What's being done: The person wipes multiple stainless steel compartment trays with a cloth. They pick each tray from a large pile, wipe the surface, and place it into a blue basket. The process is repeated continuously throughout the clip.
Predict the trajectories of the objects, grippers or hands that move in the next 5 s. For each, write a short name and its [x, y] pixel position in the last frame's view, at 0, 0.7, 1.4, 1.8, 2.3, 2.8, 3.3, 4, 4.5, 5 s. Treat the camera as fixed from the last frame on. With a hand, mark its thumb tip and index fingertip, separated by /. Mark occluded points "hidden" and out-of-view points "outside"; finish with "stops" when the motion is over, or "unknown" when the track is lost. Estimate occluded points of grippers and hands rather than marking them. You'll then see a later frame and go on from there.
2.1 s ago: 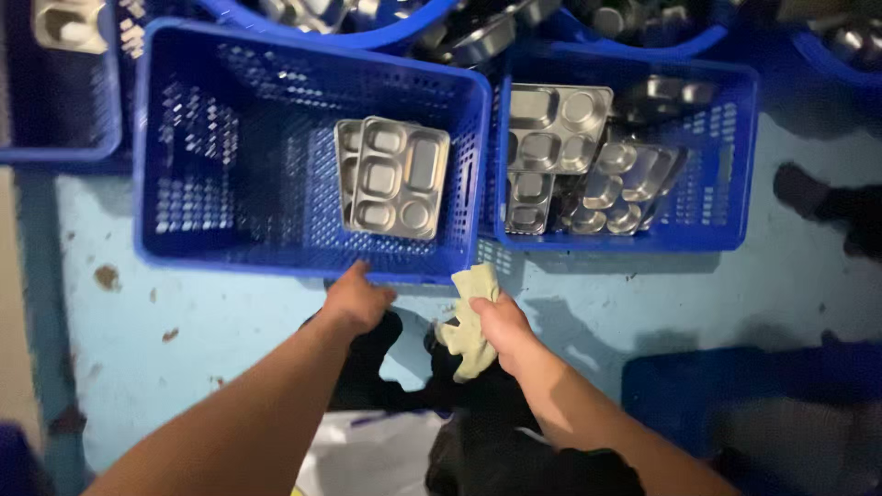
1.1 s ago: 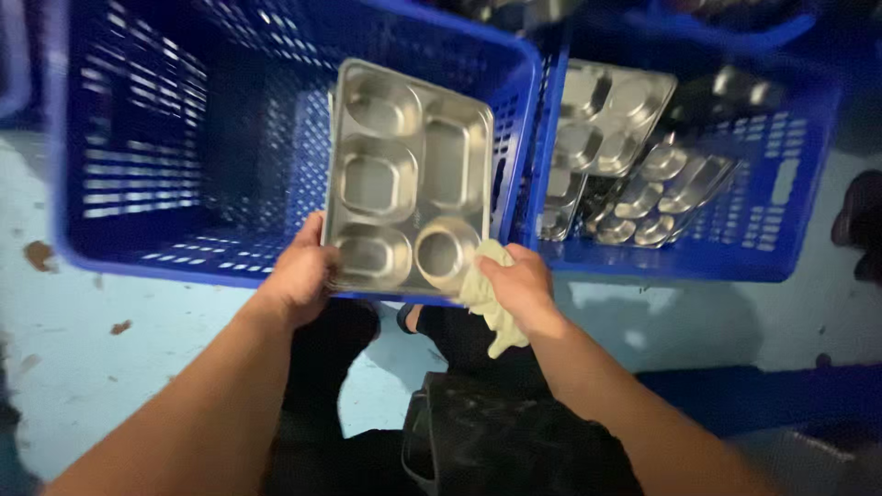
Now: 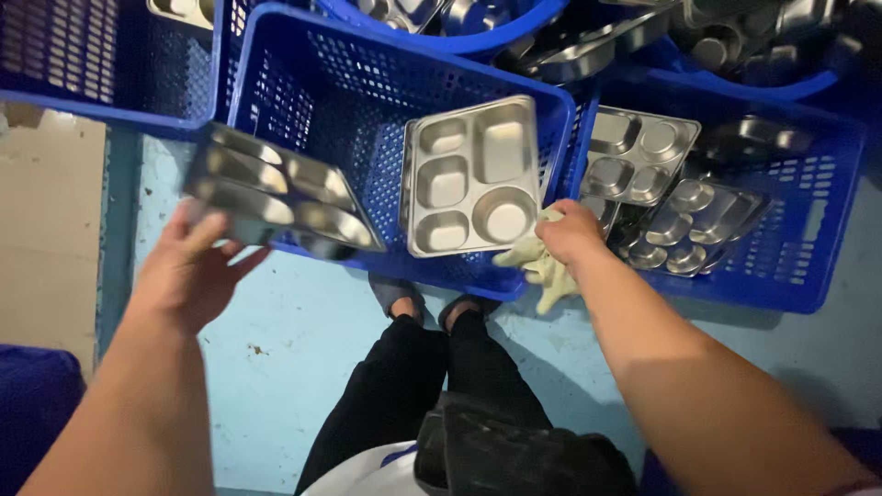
pale yellow-green cloth: [542, 265] [588, 283] [519, 290] [472, 306] [476, 121] [501, 309] [704, 372] [774, 364] [729, 343] [701, 350]
steel compartment tray: [473, 176] [475, 113] [437, 179] [400, 250] outside outside stops
steel compartment tray: [283, 193] [334, 188] stops
steel compartment tray: [700, 227] [700, 227] [700, 227] [700, 227] [700, 227] [700, 227] [700, 227] [700, 227] [728, 214] [761, 208]
left hand: [223, 218]/[217, 185] [413, 210]/[429, 170] [373, 235]/[388, 227] [326, 258]/[350, 267] [279, 87]/[227, 55] [432, 190]/[411, 141] [707, 365]/[685, 350] [730, 345]/[705, 330] [673, 250]/[645, 232] [682, 239]/[680, 217]
right hand: [543, 230]/[548, 216] [574, 234]/[597, 177] [524, 235]/[525, 220] [465, 247]/[458, 258] [484, 66]/[492, 49] [504, 267]/[500, 252] [731, 356]/[712, 324] [808, 363]/[771, 347] [758, 340]/[729, 336] [748, 361]/[722, 359]

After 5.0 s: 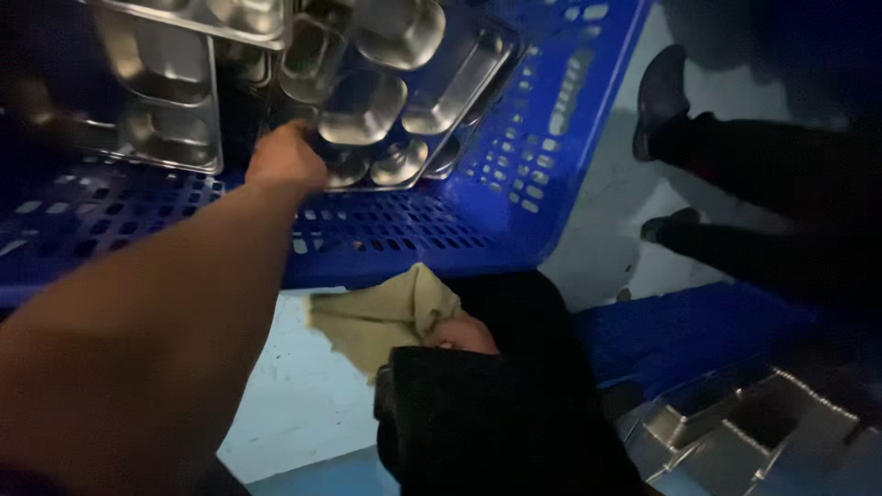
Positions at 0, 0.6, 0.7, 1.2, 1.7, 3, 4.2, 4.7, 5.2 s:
pale yellow-green cloth: [382, 317] [367, 353] [253, 404] outside outside hidden hidden hidden hidden
steel compartment tray: [393, 90] [118, 194] outside hidden hidden hidden hidden hidden hidden
left hand: [310, 166]/[310, 129] outside unknown
right hand: [437, 316]/[420, 315] [344, 283]/[338, 287] [230, 294]/[214, 318] [188, 463]/[203, 445] outside unknown

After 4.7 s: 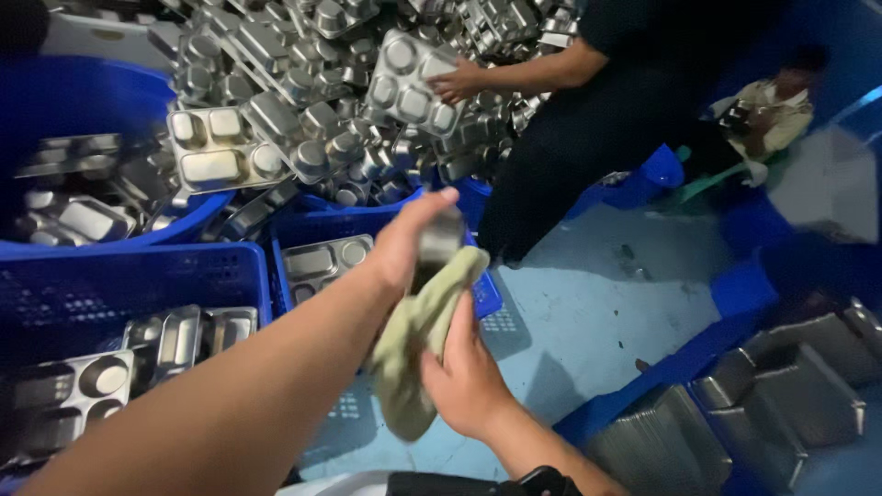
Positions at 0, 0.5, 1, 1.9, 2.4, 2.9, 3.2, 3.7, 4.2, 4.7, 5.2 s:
pale yellow-green cloth: [418, 342] [480, 373] [445, 420] [509, 364] [463, 285] [529, 353] [482, 386] [371, 443] [382, 468] [373, 305] [373, 308]
steel compartment tray: [434, 276] [445, 314] [456, 345] [420, 370] [385, 371] [384, 373] [358, 368] [377, 331] [364, 322] [379, 386] [376, 403]
left hand: [447, 193]/[456, 215] [412, 224]/[450, 242] [437, 285]/[465, 286] [325, 288]/[405, 285] [403, 330]/[444, 272] [271, 283]/[348, 256] [258, 281]/[330, 270] [386, 474]/[417, 353] [278, 307]/[322, 304] [336, 310]/[368, 321] [343, 328]/[372, 334]
right hand: [418, 349]/[459, 273] [487, 393]/[479, 339] [443, 388]/[437, 360] [531, 303]/[505, 303] [522, 298]/[456, 252] [488, 270]/[470, 272] [464, 337]/[458, 343] [441, 353]/[433, 339] [410, 382]/[404, 378] [276, 442]/[304, 333] [362, 429]/[342, 357]

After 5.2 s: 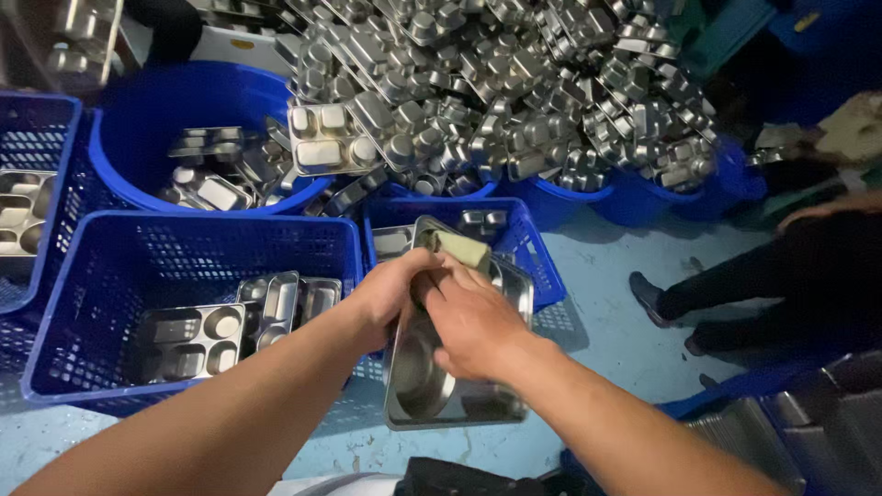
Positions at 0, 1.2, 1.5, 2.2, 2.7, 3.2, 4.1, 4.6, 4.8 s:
pale yellow-green cloth: [459, 251] [494, 270] [593, 242] [535, 311] [511, 311] [427, 236] [436, 207] [495, 246] [507, 252]
steel compartment tray: [458, 328] [473, 312] [494, 311] [505, 314] [502, 296] [410, 225] [373, 162] [467, 192] [473, 218]
left hand: [438, 256]/[457, 272] [443, 265]/[464, 262] [439, 253]/[469, 261] [462, 269]/[484, 274] [473, 263]/[475, 252] [384, 185]/[379, 183] [328, 119]/[353, 117] [428, 158]/[440, 152] [422, 177]/[433, 177]
right hand: [441, 354]/[429, 290] [463, 273]/[478, 264] [553, 245]/[587, 241] [509, 334]/[517, 333] [497, 313]/[485, 332] [420, 283]/[419, 251] [457, 176]/[441, 178] [501, 233]/[495, 227] [494, 250]/[494, 242]

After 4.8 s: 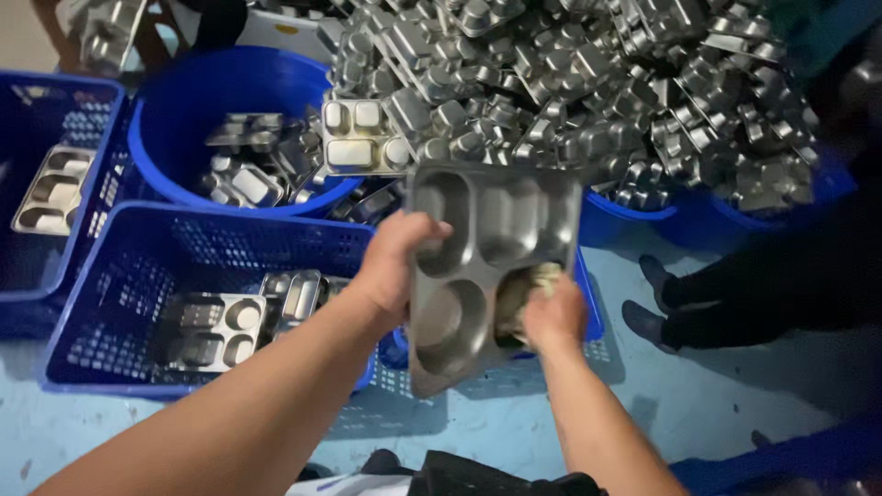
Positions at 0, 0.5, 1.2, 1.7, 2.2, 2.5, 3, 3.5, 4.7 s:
pale yellow-green cloth: [535, 293] [547, 300] [581, 276] [536, 291] [481, 312] [485, 309] [556, 302] [504, 327] outside
steel compartment tray: [492, 273] [525, 281] [520, 302] [503, 323] [469, 335] [482, 325] [470, 288] [484, 270] [368, 418]
left hand: [436, 222]/[451, 218] [484, 240]/[495, 235] [517, 282]/[528, 256] [511, 291]/[507, 261] [468, 283]/[468, 262] [471, 277]/[471, 258] [415, 251]/[425, 249] [443, 242]/[451, 221] outside/[434, 428]
right hand: [520, 290]/[522, 279] [533, 300]/[546, 282] [554, 273]/[559, 266] [582, 226]/[505, 233] [493, 255]/[461, 248] [504, 249]/[458, 252] [571, 265]/[562, 248] [517, 238]/[492, 249] [438, 464]/[429, 448]

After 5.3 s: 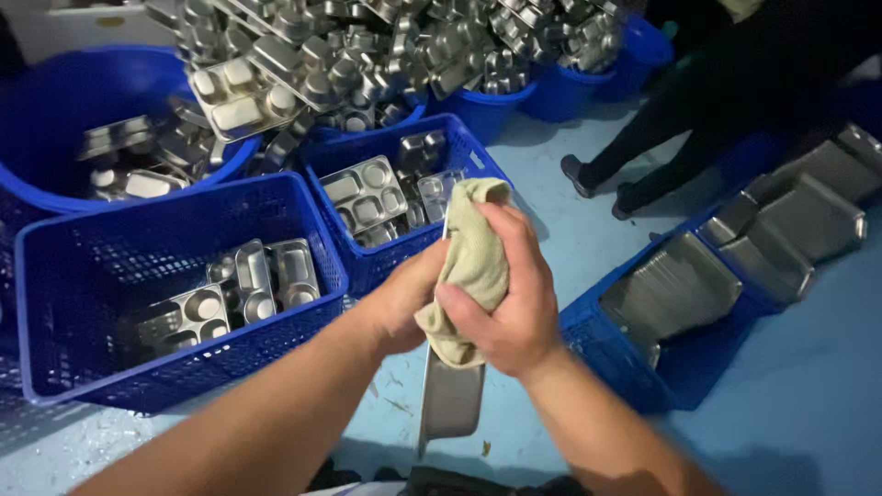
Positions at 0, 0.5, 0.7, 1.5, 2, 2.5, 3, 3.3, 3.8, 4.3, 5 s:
pale yellow-green cloth: [469, 269] [497, 366] [479, 411] [456, 304] [385, 263] [359, 265] [396, 279] [456, 219] [482, 196] [480, 176] [540, 127]
steel compartment tray: [455, 338] [476, 340] [468, 323] [397, 273] [263, 178] [232, 178] [282, 149] [338, 114] [426, 116] [469, 137] [477, 110]
left hand: [460, 231]/[504, 242] [489, 260]/[487, 224] [467, 248]/[466, 244] [359, 189]/[413, 190] [185, 103]/[269, 106] [172, 111]/[252, 127] [225, 60]/[292, 71] [276, 27]/[339, 38] [403, 47]/[434, 65] [483, 100]/[488, 94] [479, 84]/[504, 77]
right hand: [442, 291]/[478, 210] [512, 338]/[492, 313] [469, 439]/[492, 337] [452, 304]/[456, 248] [394, 226]/[373, 238] [368, 227]/[349, 237] [411, 250]/[432, 229] [451, 218]/[483, 176] [496, 162]/[487, 173] [518, 115]/[487, 119] [542, 98]/[516, 106]

